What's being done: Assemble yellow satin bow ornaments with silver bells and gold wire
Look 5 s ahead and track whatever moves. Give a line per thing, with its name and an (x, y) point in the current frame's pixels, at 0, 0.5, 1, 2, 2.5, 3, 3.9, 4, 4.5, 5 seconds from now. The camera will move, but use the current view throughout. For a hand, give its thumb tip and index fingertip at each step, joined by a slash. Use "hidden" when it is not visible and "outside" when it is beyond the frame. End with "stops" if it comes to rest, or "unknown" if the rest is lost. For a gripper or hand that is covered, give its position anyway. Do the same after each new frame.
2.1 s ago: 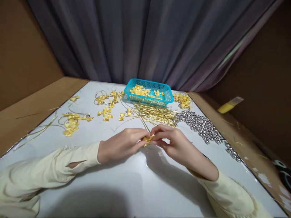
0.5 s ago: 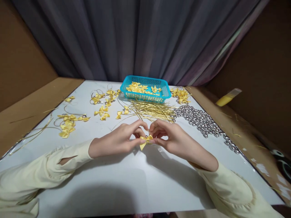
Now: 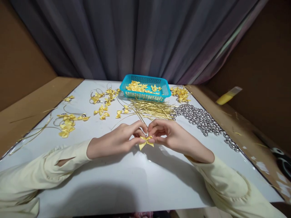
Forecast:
yellow satin bow with silver bell and gold wire: (146, 141) (147, 141) (146, 143) (147, 141) (145, 132) (142, 126) (142, 123) stops
left hand: (143, 140)/(147, 136) (146, 145)/(147, 138) (144, 144)/(146, 139) (147, 140)/(143, 146) (144, 132)/(143, 137) (143, 125)/(142, 131) (141, 123)/(140, 129) stops
right hand: (149, 141)/(150, 136) (149, 142)/(150, 138) (150, 143)/(147, 144) (149, 141)/(150, 134) (152, 134)/(152, 134) (143, 132)/(145, 130) (142, 133)/(144, 134) (143, 133)/(146, 134) (140, 133)/(139, 133) (143, 129)/(142, 127)

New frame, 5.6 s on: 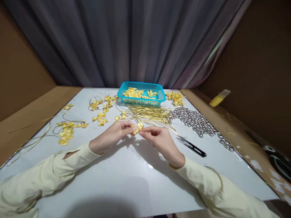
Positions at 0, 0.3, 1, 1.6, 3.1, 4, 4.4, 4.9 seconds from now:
yellow satin bow with silver bell and gold wire: (139, 128) (137, 127) (138, 134) (142, 144) (143, 138) (142, 134) (142, 136) (142, 137)
left hand: (138, 127)/(138, 133) (137, 125)/(135, 132) (138, 132)/(136, 139) (142, 142)/(138, 150) (143, 135)/(140, 142) (141, 132)/(140, 138) (142, 134)/(140, 139) (143, 135)/(140, 142)
right hand: (139, 132)/(139, 135) (145, 132)/(145, 134) (165, 115)/(161, 123) (164, 124)/(152, 109) (150, 140)/(153, 137) (160, 136)/(161, 142) (159, 137)/(161, 143) (161, 136)/(157, 140)

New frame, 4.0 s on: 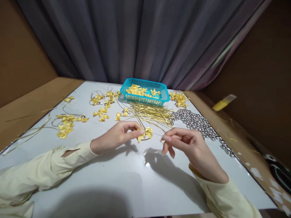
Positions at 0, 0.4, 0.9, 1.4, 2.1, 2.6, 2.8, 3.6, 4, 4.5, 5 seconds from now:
yellow satin bow with silver bell and gold wire: (145, 134) (146, 136) (146, 137) (146, 136) (145, 132) (145, 139) (146, 141) (147, 155) (146, 151) (147, 153) (147, 146)
left hand: (145, 131)/(143, 138) (146, 133)/(142, 139) (146, 135)/(143, 141) (146, 134)/(143, 140) (144, 131)/(142, 136) (145, 137)/(142, 144) (146, 140)/(142, 146) (146, 153)/(144, 158) (146, 147)/(142, 153) (146, 151)/(144, 155) (146, 144)/(144, 149)
right hand: (165, 137)/(165, 144) (163, 138)/(165, 145) (166, 137)/(161, 141) (163, 136)/(158, 140) (159, 133)/(156, 140) (181, 124)/(178, 126) (177, 130)/(175, 135) (164, 140)/(162, 144) (165, 146)/(165, 154) (170, 144)/(170, 149) (171, 148)/(169, 155)

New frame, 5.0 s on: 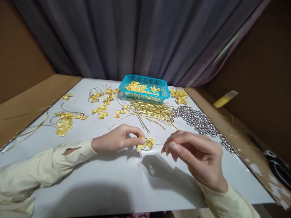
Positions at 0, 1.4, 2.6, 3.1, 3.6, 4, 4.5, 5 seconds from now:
yellow satin bow with silver bell and gold wire: (146, 144) (146, 141) (145, 134) (145, 134) (145, 134) (145, 135) (143, 128) (142, 124)
left hand: (146, 141)/(144, 146) (146, 139)/(143, 143) (142, 134)/(142, 139) (141, 133)/(142, 137) (141, 134)/(142, 139) (141, 134)/(143, 138) (140, 127)/(139, 131) (139, 123)/(138, 127)
right hand: (171, 144)/(169, 152) (165, 135)/(160, 138) (160, 130)/(153, 134) (159, 129)/(155, 135) (157, 129)/(152, 134) (153, 131)/(148, 135) (152, 131)/(151, 132) (151, 135)/(150, 138)

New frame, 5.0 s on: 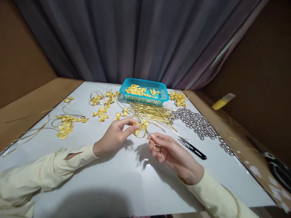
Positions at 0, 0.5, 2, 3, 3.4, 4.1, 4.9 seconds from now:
yellow satin bow with silver bell and gold wire: (142, 127) (143, 129) (143, 131) (146, 137) (145, 137) (143, 139) (141, 137)
left hand: (139, 126)/(138, 130) (140, 128)/(139, 133) (141, 130)/(138, 135) (143, 136)/(141, 142) (143, 135)/(141, 140) (140, 139)/(140, 143) (136, 138)/(139, 140)
right hand: (151, 137)/(150, 141) (158, 131)/(155, 137) (159, 136)/(158, 142) (156, 142)/(155, 150) (157, 141)/(157, 148) (178, 124)/(176, 127) (157, 158)/(150, 159)

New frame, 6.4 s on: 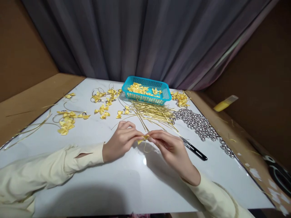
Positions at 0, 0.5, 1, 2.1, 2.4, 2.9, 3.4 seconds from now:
yellow satin bow with silver bell and gold wire: (145, 139) (144, 134) (145, 136) (145, 137) (145, 139) (145, 140) (145, 145)
left hand: (141, 136)/(144, 137) (143, 132)/(142, 136) (143, 134)/(142, 137) (144, 135)/(143, 138) (144, 138)/(143, 141) (143, 138)/(144, 141) (145, 143)/(145, 146)
right hand: (153, 139)/(147, 142) (159, 145)/(152, 147) (159, 143)/(152, 146) (154, 142)/(152, 148) (151, 141)/(152, 148) (151, 141)/(152, 148) (170, 123)/(168, 122)

